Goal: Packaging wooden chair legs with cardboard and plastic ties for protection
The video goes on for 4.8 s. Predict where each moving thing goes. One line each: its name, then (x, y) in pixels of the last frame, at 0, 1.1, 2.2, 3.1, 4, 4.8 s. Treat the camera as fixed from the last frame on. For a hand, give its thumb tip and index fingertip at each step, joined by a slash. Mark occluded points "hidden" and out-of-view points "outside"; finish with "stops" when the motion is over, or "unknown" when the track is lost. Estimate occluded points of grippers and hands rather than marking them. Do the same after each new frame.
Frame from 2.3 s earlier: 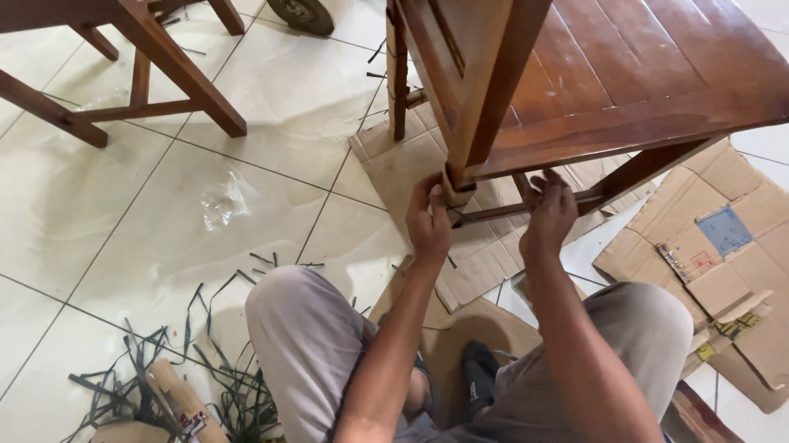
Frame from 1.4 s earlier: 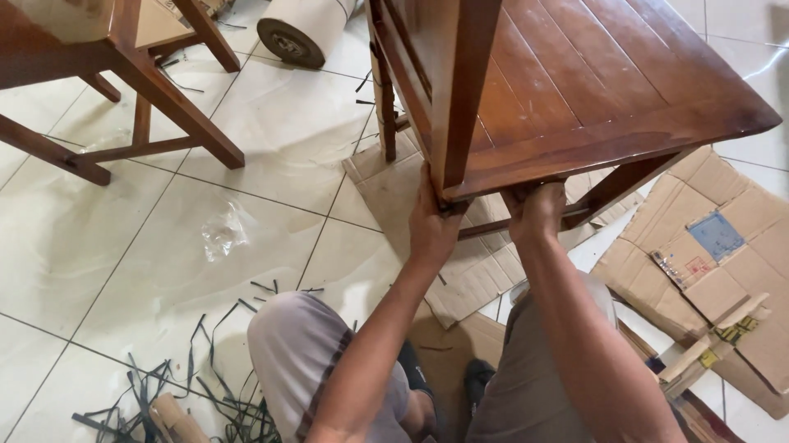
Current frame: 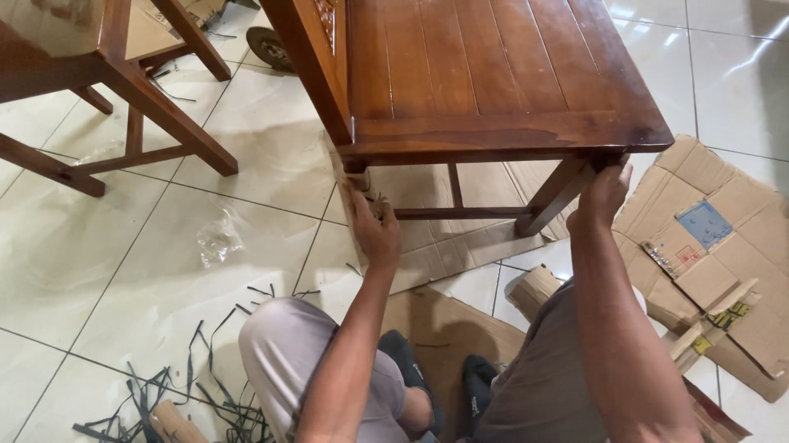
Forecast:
glossy wooden chair: (475, 86) (454, 99) stops
left hand: (380, 201)/(345, 176) (416, 209)/(409, 201) (404, 255)/(400, 253) (341, 280)/(341, 280) (478, 289)/(483, 293) (581, 355)/(579, 358)
right hand: (614, 154)/(609, 144) (570, 214)/(576, 198) (439, 254)/(450, 234) (351, 290)/(352, 281) (484, 315)/(482, 308) (586, 379)/(584, 371)

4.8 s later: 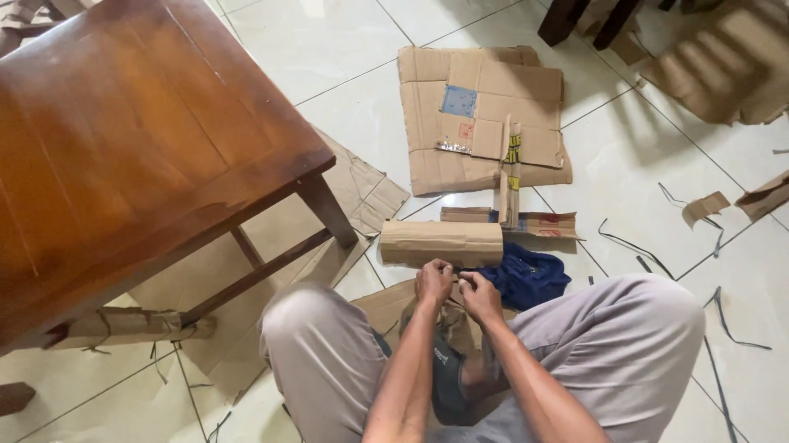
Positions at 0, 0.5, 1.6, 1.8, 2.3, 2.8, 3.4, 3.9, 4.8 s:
narrow folded cardboard strip with yellow tape: (509, 172) (522, 172) (525, 166) (524, 162) (462, 192) (420, 228) (386, 258) (313, 294) (255, 268)
left hand: (448, 267)/(451, 268) (444, 278)/(444, 276) (439, 292)/(437, 288) (436, 289)/(434, 286) (429, 266)/(428, 263) (416, 222)/(395, 222) (349, 249)/(340, 257) (266, 311)/(275, 314) (212, 277)/(219, 286)
right hand: (462, 283)/(460, 276) (508, 236)/(514, 227) (510, 214)/(510, 208) (522, 207)/(518, 205) (514, 227)/(519, 229) (490, 257)/(494, 247) (468, 253)/(465, 255) (382, 267)/(385, 264) (309, 254)/(313, 240)

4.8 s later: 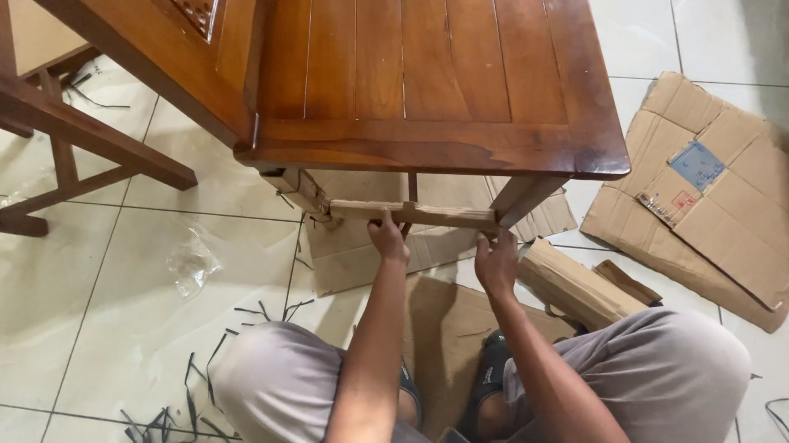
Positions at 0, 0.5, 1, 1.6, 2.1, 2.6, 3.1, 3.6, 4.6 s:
left hand: (387, 202)/(378, 211) (388, 202)/(378, 210) (384, 198)/(377, 210) (380, 223)/(379, 201) (387, 224)/(381, 219) (387, 218)/(384, 219) (389, 219)/(385, 218) (388, 219)/(389, 214) (411, 278)/(413, 264)
right hand: (482, 237)/(490, 226) (450, 227)/(441, 205) (451, 218)/(436, 204) (452, 224)/(438, 206) (454, 226)/(447, 217) (451, 229)/(446, 216) (453, 225)/(449, 213) (454, 226)/(445, 194) (458, 302)/(459, 291)

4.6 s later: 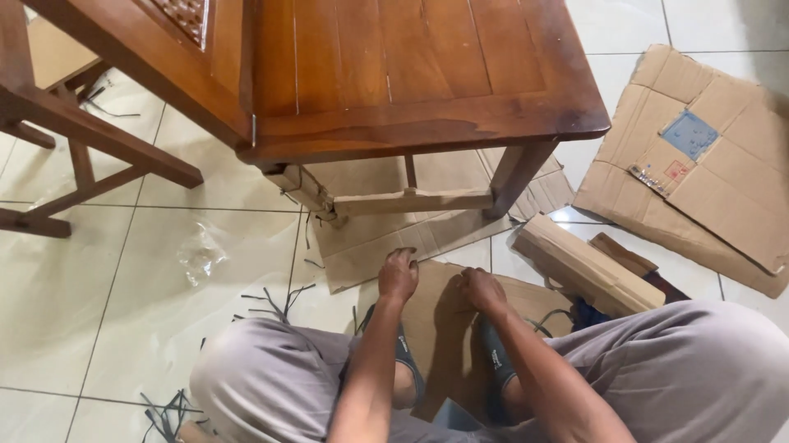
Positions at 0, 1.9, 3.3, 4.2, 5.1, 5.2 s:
narrow folded cardboard strip with yellow tape: (413, 202) (413, 202) (413, 202) (413, 202) (401, 217) (399, 219)
black plastic tie: hidden hidden (288, 331) (533, 242) (497, 243) (493, 238)
left hand: (414, 263)/(416, 251) outside outside (576, 348)/(580, 340) (471, 211)/(473, 206) (473, 216)/(471, 208)
right hand: (462, 286)/(462, 276) (314, 389)/(292, 372) (300, 331)/(300, 327) (547, 258)/(540, 258) (505, 251)/(500, 259) (499, 246)/(497, 249)

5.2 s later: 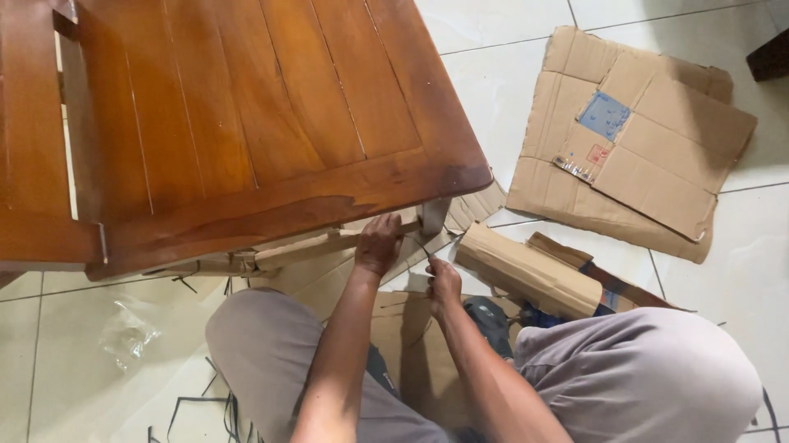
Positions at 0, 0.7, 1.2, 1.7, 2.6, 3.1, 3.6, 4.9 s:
black plastic tie: (425, 252) (405, 231) (399, 227) (397, 228) (391, 221) (401, 234) (411, 247) (403, 234)
right hand: (433, 258)/(432, 262) (406, 223)/(407, 231) (401, 221)/(403, 235) (404, 236)/(404, 234) (401, 220)/(400, 215) (402, 218)/(402, 216) (421, 246)/(420, 240) (410, 247)/(407, 254)

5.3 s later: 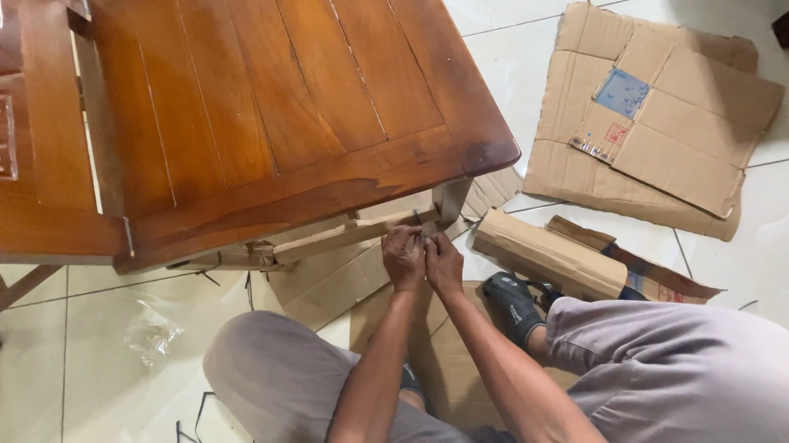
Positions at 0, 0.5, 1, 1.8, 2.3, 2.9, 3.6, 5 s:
right hand: (428, 240)/(425, 245) (430, 249)/(424, 255) (435, 238)/(435, 242) (419, 231)/(423, 233) (423, 235)/(425, 233) (420, 226)/(417, 220) (408, 222)/(410, 210) (425, 230)/(427, 228)

